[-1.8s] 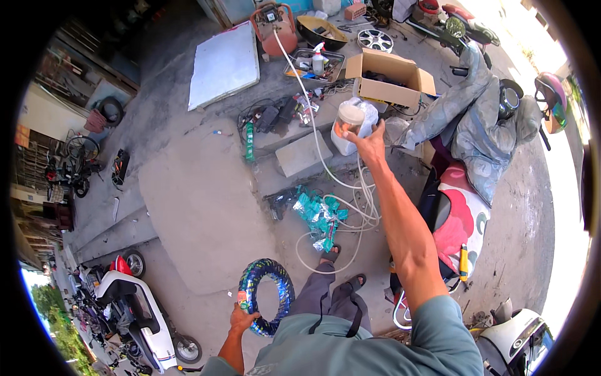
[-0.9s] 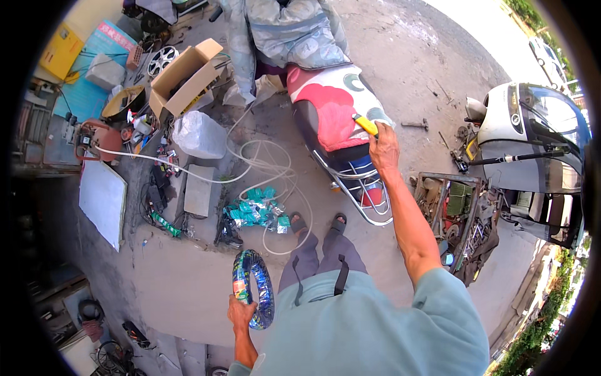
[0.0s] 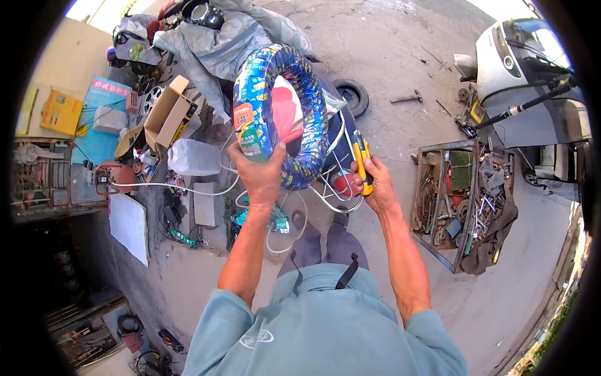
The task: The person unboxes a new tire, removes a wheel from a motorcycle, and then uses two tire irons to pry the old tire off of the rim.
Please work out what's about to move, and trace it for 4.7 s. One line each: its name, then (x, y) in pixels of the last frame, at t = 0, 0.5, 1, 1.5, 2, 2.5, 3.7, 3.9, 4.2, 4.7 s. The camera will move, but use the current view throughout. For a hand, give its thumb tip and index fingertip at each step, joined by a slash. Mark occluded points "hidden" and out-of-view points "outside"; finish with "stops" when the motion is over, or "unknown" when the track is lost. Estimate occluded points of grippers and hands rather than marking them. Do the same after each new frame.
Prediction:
new black tire: (277, 118) (302, 110) (292, 96) (303, 97) (293, 106) (290, 105) (281, 114) (278, 116) (282, 104) (283, 112)
shiny blue foil tire wrapping: (257, 105) (283, 90) (285, 86) (297, 92) (281, 101) (281, 99) (272, 110) (266, 114) (276, 99) (275, 107)
yellow utility knife: (362, 164) (372, 152) (318, 97) (323, 112) (321, 120) (313, 104) (312, 134) (311, 135) (310, 108) (309, 130)
left hand: (282, 145)/(250, 140) (289, 96)/(285, 98) (311, 124)/(295, 106) (322, 128)/(300, 106) (272, 54)/(296, 75) (296, 142)/(289, 122) (281, 156)/(284, 130) (249, 82)/(272, 93) (276, 113)/(278, 104) (280, 148)/(275, 123)
right hand: (368, 158)/(358, 157) (367, 145)/(359, 159) (320, 121)/(321, 92) (325, 129)/(322, 107) (321, 138)/(322, 117) (312, 130)/(313, 103) (316, 149)/(314, 128) (315, 151)/(313, 128) (313, 128)/(313, 102) (313, 147)/(314, 125)

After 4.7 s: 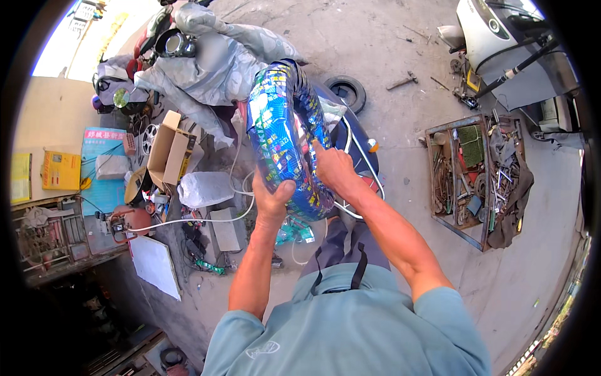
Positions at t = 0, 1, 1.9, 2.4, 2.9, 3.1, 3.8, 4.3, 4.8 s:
new black tire: (286, 139) (290, 138) (327, 155) (293, 136) (284, 139) (279, 142) (288, 124) (293, 131) (275, 141)
shiny blue foil tire wrapping: (277, 136) (280, 137) (328, 164) (273, 123) (265, 139) (264, 140) (274, 124) (286, 131) (262, 143)
yellow utility knife: (316, 147) (322, 142) (319, 130) (317, 123) (318, 123) (327, 145) (324, 118) (327, 139) (323, 152)
left hand: (293, 181)/(280, 151) (292, 178)/(281, 151) (341, 162)/(333, 134) (257, 144)/(267, 132) (267, 166)/(261, 144) (278, 173)/(265, 148) (275, 156)/(282, 139) (298, 188)/(290, 161) (217, 129)/(251, 124)
right hand: (323, 160)/(318, 137) (326, 158)/(323, 136) (315, 173)/(310, 158) (320, 139)/(316, 117) (324, 140)/(319, 121) (333, 156)/(327, 139) (329, 136)/(324, 115) (329, 148)/(328, 131) (330, 165)/(326, 149)

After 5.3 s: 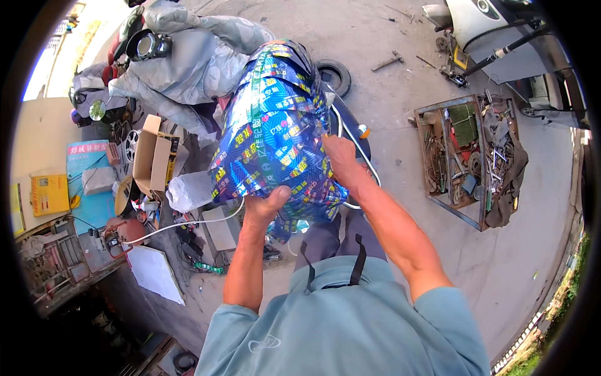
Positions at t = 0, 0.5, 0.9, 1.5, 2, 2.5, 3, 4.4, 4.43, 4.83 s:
new black tire: (280, 132) (289, 138) (284, 136) (286, 141) (276, 136) (279, 137) (285, 136) (287, 140) (290, 143) (281, 185)
shiny blue foil tire wrapping: (274, 132) (285, 138) (277, 137) (274, 130) (262, 140) (264, 140) (279, 138) (285, 141) (288, 144) (281, 185)
yellow utility knife: (326, 139) (318, 150) (313, 122) (312, 141) (309, 121) (313, 116) (310, 148) (323, 162) (331, 162) (386, 177)
left hand: (289, 186)/(267, 155) (294, 211)/(276, 178) (281, 212)/(268, 182) (281, 155)/(267, 134) (268, 192)/(254, 170) (274, 200)/(260, 175) (283, 211)/(270, 185) (282, 216)/(272, 190) (286, 216)/(275, 191) (303, 240)/(295, 214)
right hand: (322, 150)/(322, 125) (323, 166)/(318, 141) (313, 143)/(313, 117) (314, 160)/(314, 135) (310, 147)/(313, 115) (315, 143)/(316, 113) (309, 164)/(312, 139) (322, 169)/(324, 150) (327, 169)/(328, 151) (386, 160)/(382, 174)

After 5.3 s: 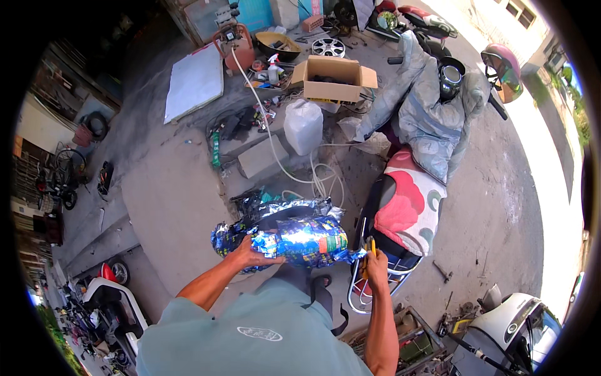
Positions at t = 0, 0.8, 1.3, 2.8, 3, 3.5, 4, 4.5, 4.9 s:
new black tire: (286, 235) (307, 239) (395, 333) outside outside (498, 357) (523, 314) (545, 285) (546, 256)
shiny blue foil tire wrapping: (296, 240) (322, 244) (396, 299) (388, 222) (400, 245) (417, 260) stops
left hand: (284, 262)/(274, 237) (308, 279)/(307, 251) (373, 350)/(376, 338) (417, 233)/(421, 204) (454, 304)/(473, 293) (485, 330)/(491, 321) (487, 334)/(487, 321) (515, 279)/(507, 250) (529, 239)/(528, 218)
right hand: (369, 252)/(365, 253) (350, 266)/(341, 264) (404, 351)/(401, 321) outside outside outside/(485, 368) (511, 355)/(516, 329) (535, 330)/(539, 299) (560, 286)/(552, 270)

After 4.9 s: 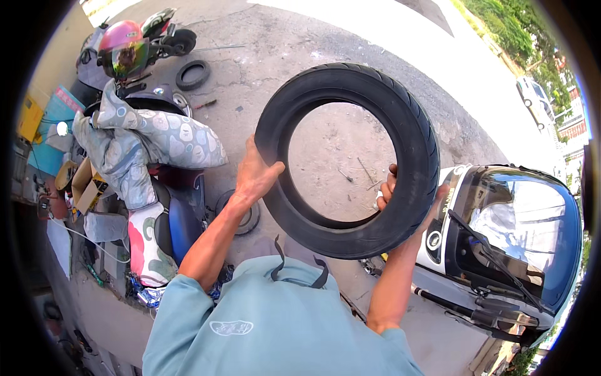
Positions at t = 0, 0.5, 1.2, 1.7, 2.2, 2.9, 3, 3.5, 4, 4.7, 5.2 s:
new black tire: (347, 161) (341, 106) (298, 34) (263, 17) (253, 1) outside outside outside outside stops
left hand: (278, 165)/(257, 138) (296, 110)/(265, 81) (296, 32)/(300, 43) (205, 18)/(236, 12) (226, 8)/(215, 17) (206, 4)/(197, 13) (201, 1)/(192, 10) outside/(178, 5) outside stops
right hand: (451, 185)/(395, 168) (415, 111)/(377, 108) (310, 34)/(317, 28) (314, 17)/(298, 28) outside outside outside outside outside outside outside

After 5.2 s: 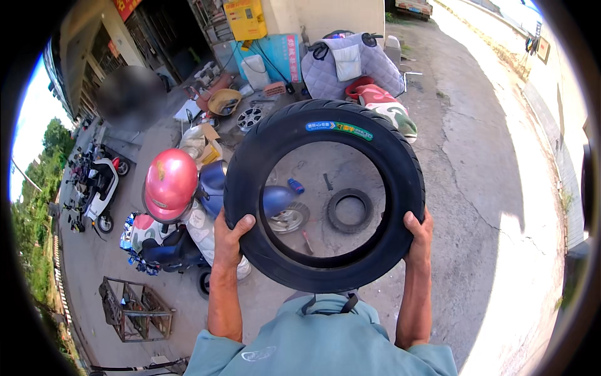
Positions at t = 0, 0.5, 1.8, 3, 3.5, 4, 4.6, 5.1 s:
new black tire: (324, 196) (325, 192) (307, 179) (353, 144) (370, 127) (369, 102) (336, 96) (292, 71)
left hand: (252, 217)/(245, 199) (253, 211)/(247, 195) (256, 209)/(247, 184) (306, 149)/(305, 152) (311, 121)/(307, 127) (379, 114)/(364, 106) (297, 80)/(326, 85) (249, 63)/(270, 66)
right hand: (406, 215)/(403, 195) (406, 213)/(405, 192) (348, 246)/(415, 180) (412, 145)/(407, 146) (425, 140)/(416, 140) (380, 131)/(405, 110) (354, 116)/(362, 101) (335, 77)/(328, 86)

